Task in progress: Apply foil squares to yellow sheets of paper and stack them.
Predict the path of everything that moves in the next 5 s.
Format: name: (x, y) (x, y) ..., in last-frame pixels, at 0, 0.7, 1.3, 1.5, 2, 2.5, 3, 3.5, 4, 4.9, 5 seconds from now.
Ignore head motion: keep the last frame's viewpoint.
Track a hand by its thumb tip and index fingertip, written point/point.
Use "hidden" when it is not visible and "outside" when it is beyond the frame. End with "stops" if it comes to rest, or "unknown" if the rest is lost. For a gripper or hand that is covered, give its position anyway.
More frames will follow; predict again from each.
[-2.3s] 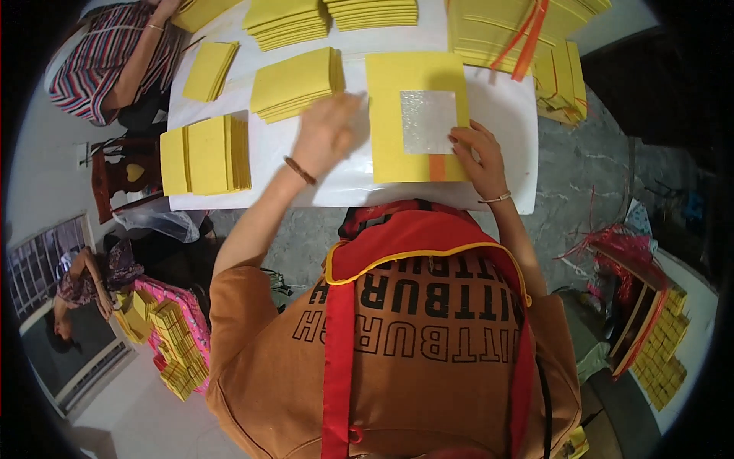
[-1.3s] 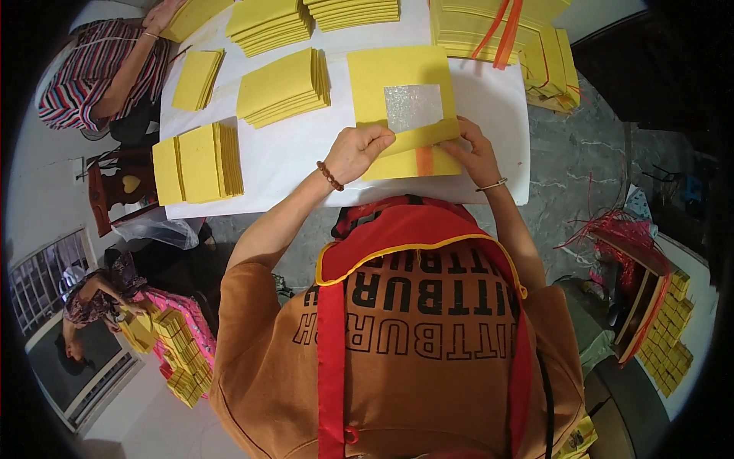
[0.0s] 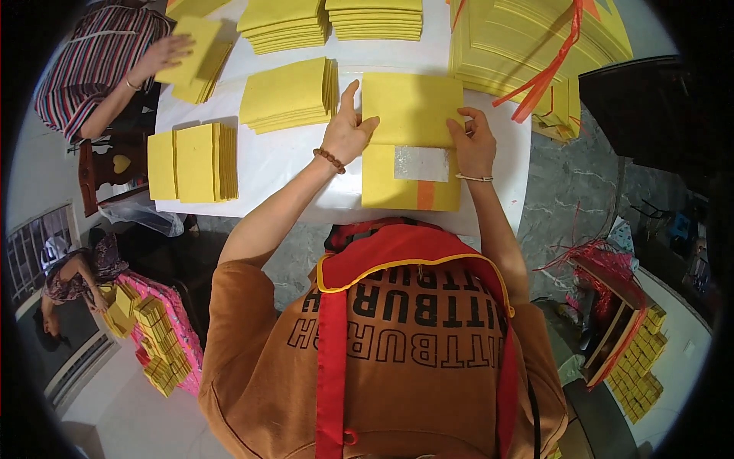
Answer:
yellow paper sheet with foil square: (412, 110) (414, 112) (413, 101) (305, 61) (293, 91) (283, 84) (277, 79) stops
yellow paper sheet with foil square: (409, 172) (409, 172) (409, 172) (409, 172) (409, 172) (409, 172) (420, 160) (419, 152) (418, 144) (412, 143) (413, 141)
left hand: (374, 118)/(357, 86) (423, 145)/(429, 112) (413, 130)/(427, 104) (299, 81)/(311, 51) (296, 118)/(303, 88) (286, 114)/(296, 78) (400, 203)/(407, 184) (397, 184)/(397, 181) (398, 183)/(399, 175) (376, 137)/(368, 142) (377, 136)/(368, 141)
right hand: (450, 123)/(459, 113) (417, 174)/(429, 142) (487, 144)/(487, 122) (486, 152)/(482, 134) (461, 161)/(457, 151) (448, 171)/(448, 160) (453, 169)/(448, 166) (462, 161)/(450, 163) (449, 174)/(450, 161) (443, 149)/(454, 128) (443, 149)/(455, 128)

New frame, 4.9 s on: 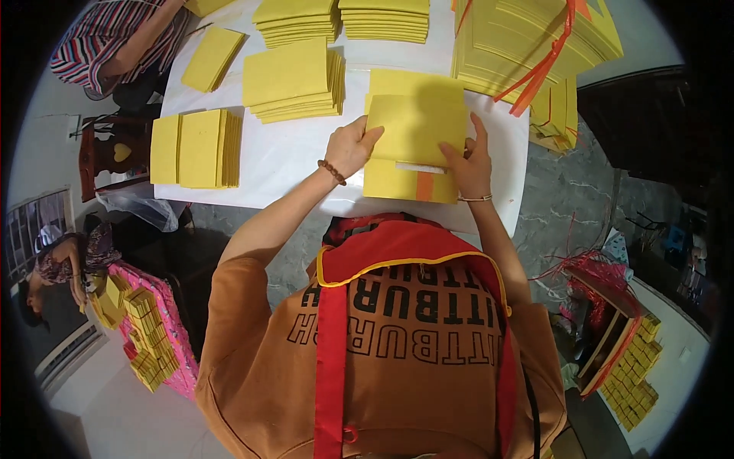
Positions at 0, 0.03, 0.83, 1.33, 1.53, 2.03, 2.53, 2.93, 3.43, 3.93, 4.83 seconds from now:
yellow paper sheet with foil square: (416, 130) (417, 129) (416, 125) (414, 128) (414, 127) (410, 123) (290, 83) (294, 90) (287, 80) stops
yellow paper sheet with foil square: (411, 184) (411, 184) (411, 184) (411, 184) (411, 184) (411, 184) (411, 184) (411, 184) (411, 184) (411, 184) (420, 136)
left hand: (379, 131)/(370, 136) (380, 130)/(370, 135) (389, 117)/(381, 91) (422, 151)/(428, 119) (418, 163)/(428, 125) (417, 141)/(430, 120) (286, 94)/(307, 74) (300, 111)/(310, 83) (296, 115)/(305, 73) (396, 197)/(405, 172) (404, 186)/(401, 181)
right hand: (443, 145)/(455, 125) (443, 145)/(455, 126) (443, 136)/(449, 128) (417, 183)/(431, 150) (413, 190)/(429, 153) (494, 150)/(488, 129) (470, 164)/(466, 151) (463, 163)/(460, 152) (464, 161)/(463, 150) (450, 166)/(453, 151) (456, 157)/(453, 147)

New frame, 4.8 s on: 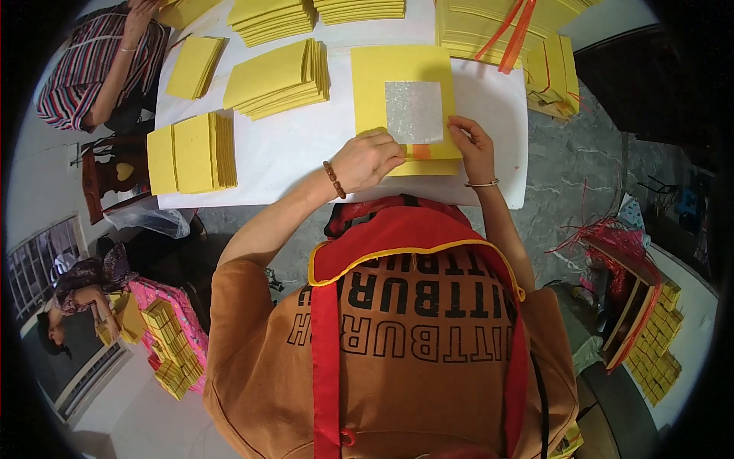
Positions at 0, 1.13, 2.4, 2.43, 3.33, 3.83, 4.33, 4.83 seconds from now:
yellow paper sheet with foil square: (403, 107) (402, 105) (401, 107) (401, 107) (402, 108) (395, 115) (390, 99) (389, 96)
left hand: (400, 164)/(397, 159) (392, 152)/(394, 154) (396, 176)/(414, 154) (397, 175)/(413, 156) (359, 136)/(376, 122) (367, 154)/(369, 142) (364, 121)/(353, 116) (362, 114)/(353, 109)
right hand: (452, 129)/(449, 119) (448, 153)/(447, 128) (454, 137)/(448, 130) (454, 137)/(448, 130) (459, 145)/(451, 132) (448, 164)/(444, 148) (437, 119)/(440, 105) (434, 119)/(436, 109)

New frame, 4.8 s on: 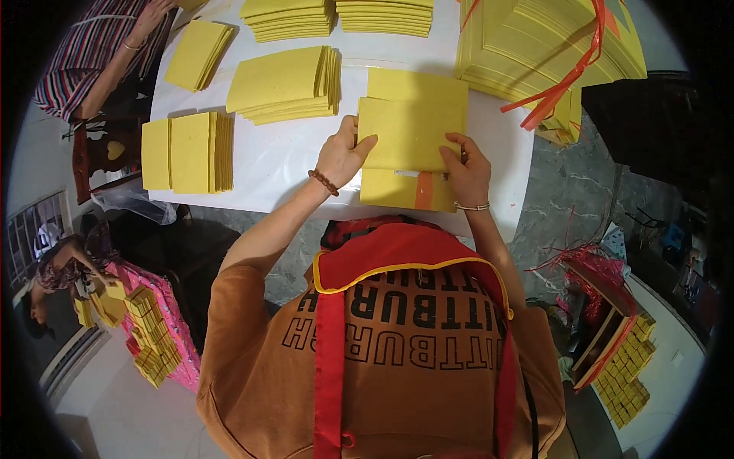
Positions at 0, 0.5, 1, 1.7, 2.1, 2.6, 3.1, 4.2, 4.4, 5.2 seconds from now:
yellow paper sheet with foil square: (409, 135) (409, 133) (410, 136) (274, 62) (304, 74) (308, 77) (308, 99) hidden hidden hidden
stack of folded yellow sheets: (284, 86) (284, 86) (284, 86) (284, 86) (302, 84) (306, 83) (293, 72) (273, 72) (294, 79) (289, 87)
left hand: (372, 135)/(362, 126) (419, 153)/(428, 121) (412, 177)/(427, 150) (290, 84)/(295, 55) (282, 88)/(258, 60) (280, 80)/(288, 88) (281, 111)/(255, 74) (282, 136)/(218, 74) (299, 125)/(243, 69) (257, 88)/(268, 85)
right hand: (443, 149)/(446, 138) (443, 147)/(447, 137) (412, 195)/(428, 156) (437, 123)/(433, 106) (320, 74)/(348, 59) (333, 77)/(349, 62) (328, 87)/(336, 26) (291, 106)/(300, 31) (319, 114)/(301, 52) (280, 72)/(296, 59)

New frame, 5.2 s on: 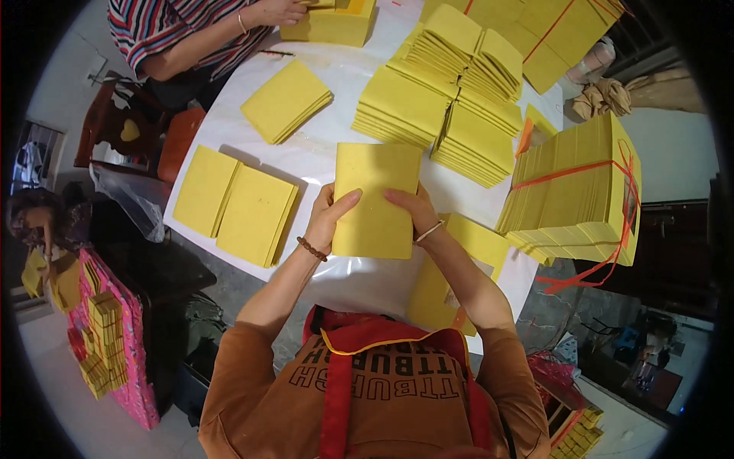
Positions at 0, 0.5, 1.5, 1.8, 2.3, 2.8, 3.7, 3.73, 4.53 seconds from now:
stack of folded yellow sheets: (376, 200) (414, 81) (409, 84) (414, 82) (400, 116) stops
yellow paper sheet with foil square: (456, 275) (456, 275) (456, 275) (456, 275) (456, 275) (460, 275) (472, 289) (472, 290) (470, 280)
left hand: (355, 192)/(351, 184) (409, 60)/(413, 74) (406, 64)/(407, 76) (418, 59)/(383, 55) (410, 139)/(409, 127) (417, 260)/(411, 236) (436, 319)/(437, 310) (437, 317)/(436, 309) (433, 300)/(430, 296)
right hand: (385, 190)/(389, 173) (435, 90)/(429, 91) (426, 98)/(420, 101) (456, 106)/(457, 104) (510, 248)/(507, 231) (494, 280)/(483, 262) (477, 301)/(469, 294) (479, 301)/(469, 294) (483, 300)/(469, 291)

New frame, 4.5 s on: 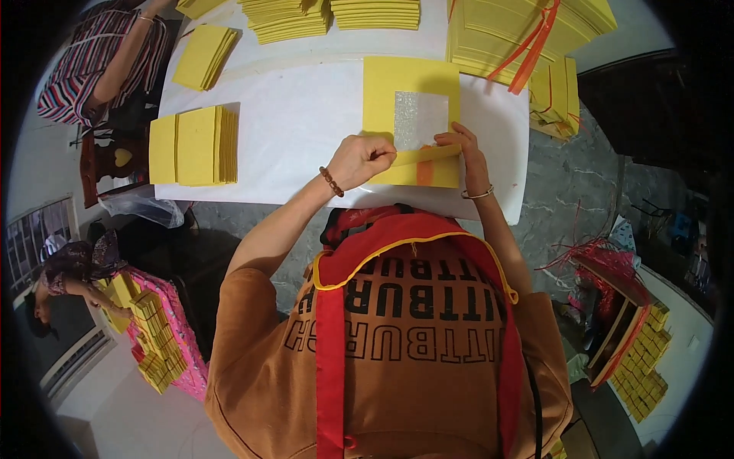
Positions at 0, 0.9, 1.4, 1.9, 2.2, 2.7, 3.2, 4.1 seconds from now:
yellow paper sheet with foil square: (411, 114) (413, 150) (415, 118) (413, 118) (411, 116) (414, 118) (411, 117) (313, 100)
left hand: (390, 158)/(388, 156) (369, 170)/(378, 159) (378, 121)/(366, 133) (377, 118)/(368, 120) (403, 126)/(403, 102) (422, 147)/(424, 113) (418, 151)/(431, 123) (331, 122)/(324, 98)
right hand: (458, 145)/(440, 140) (444, 179)/(437, 166) (443, 137)/(452, 117) (443, 135)/(453, 119) (441, 135)/(452, 118) (421, 170)/(438, 135) (450, 156)/(457, 125) (447, 165)/(447, 144)

